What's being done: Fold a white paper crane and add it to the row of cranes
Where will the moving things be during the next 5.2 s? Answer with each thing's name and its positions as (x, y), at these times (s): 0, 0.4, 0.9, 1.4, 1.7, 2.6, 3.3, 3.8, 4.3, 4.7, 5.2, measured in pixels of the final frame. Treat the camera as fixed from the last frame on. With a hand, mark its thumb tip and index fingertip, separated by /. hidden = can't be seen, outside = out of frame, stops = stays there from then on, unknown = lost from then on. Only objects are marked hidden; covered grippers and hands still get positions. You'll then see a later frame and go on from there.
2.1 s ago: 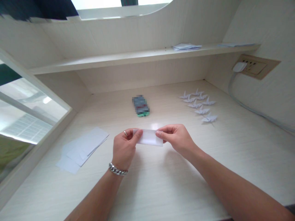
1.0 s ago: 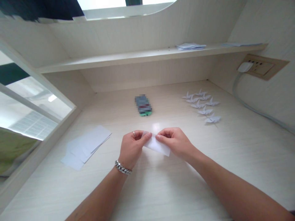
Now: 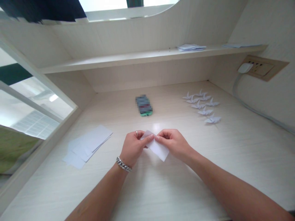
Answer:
folded white paper sheet: (156, 145) (159, 135) (158, 133) (156, 135) (156, 135) (154, 139) (153, 139) (158, 145) (152, 147) (151, 135) (157, 137)
left hand: (155, 136)/(151, 139) (143, 127)/(139, 127) (150, 131)/(144, 129) (146, 129)/(140, 126) (156, 136)/(149, 129) (140, 125)/(133, 123) (140, 125)/(134, 123) (158, 139)/(152, 134) (155, 135)/(153, 136) (148, 131)/(147, 133) (139, 124)/(139, 129)
right hand: (155, 138)/(158, 144) (159, 130)/(160, 135) (159, 128)/(160, 133) (158, 130)/(159, 135) (157, 131)/(158, 136) (155, 133)/(156, 138) (155, 133)/(155, 138) (154, 135)/(155, 137) (155, 134)/(157, 136) (158, 133)/(161, 135) (160, 130)/(161, 133)

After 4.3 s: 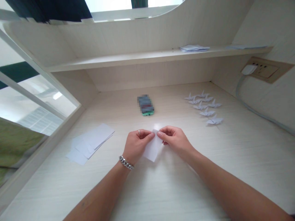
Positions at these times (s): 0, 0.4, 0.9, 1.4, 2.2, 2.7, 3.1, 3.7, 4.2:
folded white paper sheet: (153, 146) (152, 134) (158, 137) (157, 144) (150, 132) (157, 149) (165, 136) (154, 142) (151, 145)
left hand: (156, 134)/(154, 136) (150, 130)/(148, 132) (141, 123)/(140, 128) (153, 132)/(152, 136) (142, 125)/(141, 128) (155, 141)/(155, 145) (148, 134)/(147, 138) (155, 136)/(155, 136) (157, 137)/(156, 136)
right hand: (156, 133)/(159, 135) (160, 132)/(162, 134) (162, 129)/(162, 132) (158, 137)/(158, 141) (164, 128)/(164, 130) (161, 135)/(161, 138) (168, 126)/(168, 128) (159, 136)/(159, 136) (158, 136)/(158, 135)

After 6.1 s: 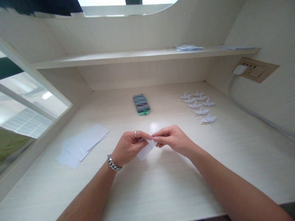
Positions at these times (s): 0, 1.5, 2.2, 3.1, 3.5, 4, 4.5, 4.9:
left hand: (150, 141)/(152, 141) (151, 137)/(149, 135) (151, 138)/(150, 137) stops

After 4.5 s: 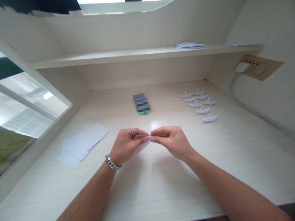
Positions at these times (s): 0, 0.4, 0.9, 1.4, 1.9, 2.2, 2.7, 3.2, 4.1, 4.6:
folded white paper sheet: (143, 144) (144, 144) (144, 144) (144, 143) (144, 144) (142, 143) (143, 143) (143, 141) (140, 136) (141, 136)
left hand: (149, 138)/(149, 137) (149, 138)/(148, 138) (150, 138)/(149, 138) (149, 136)/(146, 133) (150, 139)/(148, 134) (147, 133)/(146, 129) (151, 139)/(149, 133) (149, 135)/(145, 131) (140, 129)/(134, 125) (143, 130)/(137, 126)
right hand: (150, 141)/(150, 135) (151, 143)/(150, 136) (150, 139)/(150, 139) (149, 140)/(150, 140) (148, 140)/(151, 144) (149, 139)/(152, 143) (149, 140)/(151, 142) (150, 137)/(152, 141) (155, 132)/(158, 136) (155, 128)/(155, 135)

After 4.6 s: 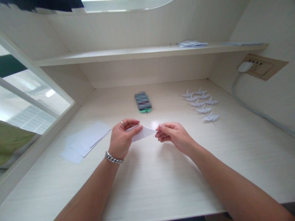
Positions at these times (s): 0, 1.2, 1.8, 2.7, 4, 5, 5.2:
folded white paper sheet: (142, 133) (147, 140) (144, 136) (146, 141) (147, 150) (151, 142) (150, 140)
left hand: (144, 127)/(139, 124) (152, 133)/(148, 130) (148, 130)/(141, 126) (149, 134)/(150, 137) (152, 140)/(152, 143) (150, 135)/(149, 138) (152, 134)/(150, 138)
right hand: (157, 126)/(156, 133) (153, 135)/(153, 139) (155, 132)/(155, 136) (156, 134)/(156, 137) (157, 137)/(157, 141) (161, 131)/(163, 134) (158, 128)/(161, 134)

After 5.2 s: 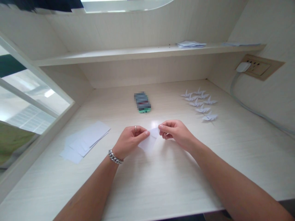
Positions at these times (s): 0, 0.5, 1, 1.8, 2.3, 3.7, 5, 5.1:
folded white paper sheet: (149, 139) (149, 140) (153, 139) (153, 133) (151, 136) (151, 136) (147, 139) (147, 140)
left hand: (151, 133)/(149, 138) (152, 134)/(149, 137) (150, 133)/(151, 129) stops
right hand: (157, 128)/(160, 133) (153, 134)/(156, 137) (157, 125)/(160, 132) (153, 134)/(153, 133) (155, 132)/(152, 134) (155, 132)/(151, 131) (151, 135)/(150, 133) (151, 135)/(150, 134)

